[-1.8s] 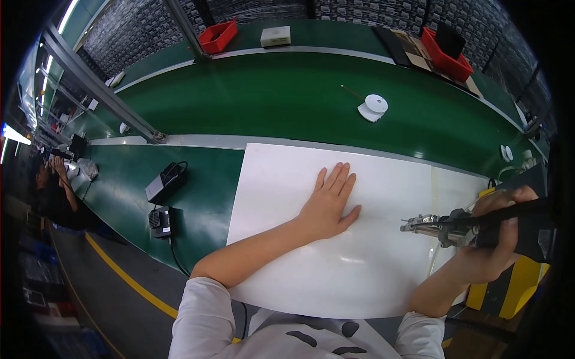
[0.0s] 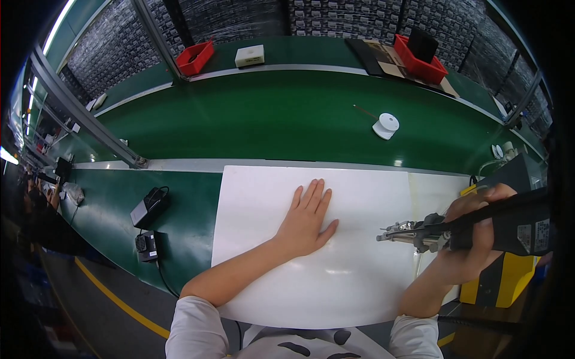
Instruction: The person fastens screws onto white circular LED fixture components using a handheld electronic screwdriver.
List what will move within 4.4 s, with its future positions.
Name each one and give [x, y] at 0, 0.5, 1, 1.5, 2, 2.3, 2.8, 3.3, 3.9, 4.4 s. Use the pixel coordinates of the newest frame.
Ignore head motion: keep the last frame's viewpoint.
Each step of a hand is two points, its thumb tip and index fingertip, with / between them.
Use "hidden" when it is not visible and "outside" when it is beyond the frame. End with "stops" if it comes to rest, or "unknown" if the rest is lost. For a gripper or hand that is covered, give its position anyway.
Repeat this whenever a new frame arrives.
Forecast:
electric screwdriver: [454, 234] [453, 235] [453, 234] [452, 235] [452, 235] [453, 234] [451, 231] [440, 224] [442, 227] [450, 228]
white round LED fixture: [124, 143] [124, 143] [124, 143] [124, 143] [124, 143] [124, 143] [124, 143] [124, 143] [187, 120] [335, 219]
right hand: [485, 213]/[493, 184] [484, 215]/[492, 185] [481, 218]/[491, 185] [479, 219]/[491, 185] [481, 217]/[491, 185] [483, 215]/[492, 185] [481, 212]/[487, 185] [473, 211]/[479, 187] [478, 214]/[485, 185] [470, 207]/[483, 178]

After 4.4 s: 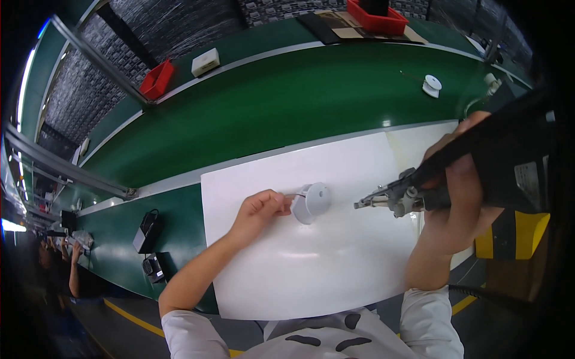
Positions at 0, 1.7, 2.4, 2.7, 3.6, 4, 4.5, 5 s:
electric screwdriver: [431, 190] [405, 174] [422, 170] [407, 167] [377, 165] [373, 163] [418, 167] [390, 169]
white round LED fixture: [311, 203] [334, 194] [331, 201] [334, 196] [330, 195] [331, 196] [254, 126] [254, 126]
left hand: [280, 202]/[285, 202] [341, 224]/[344, 210] [344, 232]/[341, 219] [338, 225]/[343, 216] [332, 226]/[345, 211] [330, 225]/[342, 211] [312, 195]/[297, 164] [307, 197]/[296, 170]
right hand: [453, 157]/[461, 116] [433, 143]/[428, 109] [470, 140]/[465, 101] [442, 129]/[447, 98] [403, 128]/[404, 97] [385, 127]/[397, 97] [442, 127]/[456, 103] [404, 132]/[418, 110]

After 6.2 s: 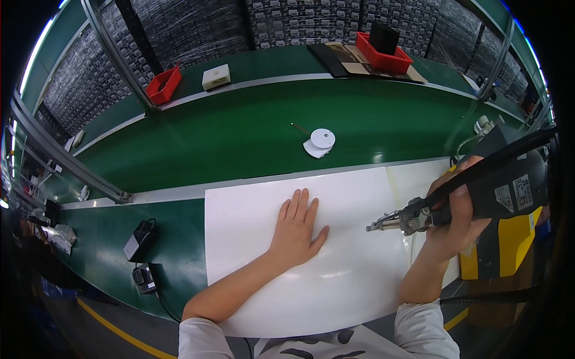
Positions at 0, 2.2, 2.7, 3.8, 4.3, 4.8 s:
electric screwdriver: [437, 213] [441, 219] stops
right hand: [457, 186]/[461, 164] [464, 192]/[472, 166] stops

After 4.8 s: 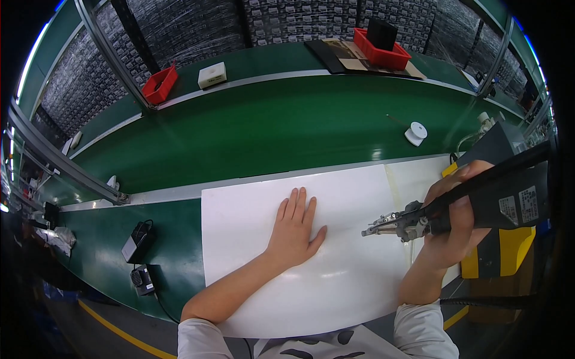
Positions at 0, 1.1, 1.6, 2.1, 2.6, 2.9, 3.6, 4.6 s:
white round LED fixture: [113, 184] [113, 184] [113, 184] [113, 184] [113, 184] [113, 184] [113, 184] [304, 191]

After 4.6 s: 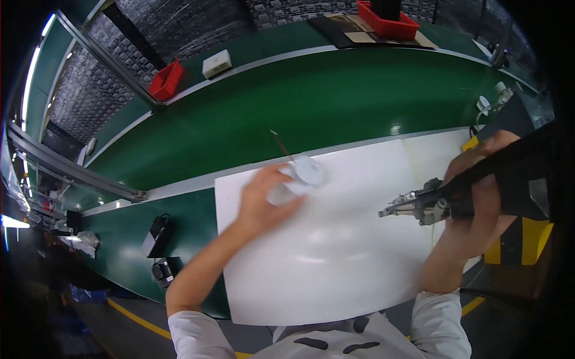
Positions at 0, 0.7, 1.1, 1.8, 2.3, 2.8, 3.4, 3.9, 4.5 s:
electric screwdriver: [454, 199] [457, 200] [445, 201] [471, 202] [444, 203] [430, 201] [481, 201] [463, 160] [463, 160]
white round LED fixture: [299, 178] [373, 205] [365, 206] [361, 219] [364, 213] [353, 214] [294, 166] [240, 124] [240, 124]
left hand: [299, 195]/[291, 179] [356, 235]/[369, 218] [355, 235]/[366, 221] [366, 247]/[369, 233] [360, 243]/[375, 230] [360, 243]/[375, 230] [336, 200]/[333, 176] [341, 205]/[333, 178] [339, 222]/[334, 239]
right hand: [479, 172]/[481, 143] [483, 168]/[484, 124] [473, 165]/[476, 125] [516, 178]/[518, 135] [491, 176]/[486, 138] [471, 169]/[471, 132] [526, 188]/[527, 139] unknown

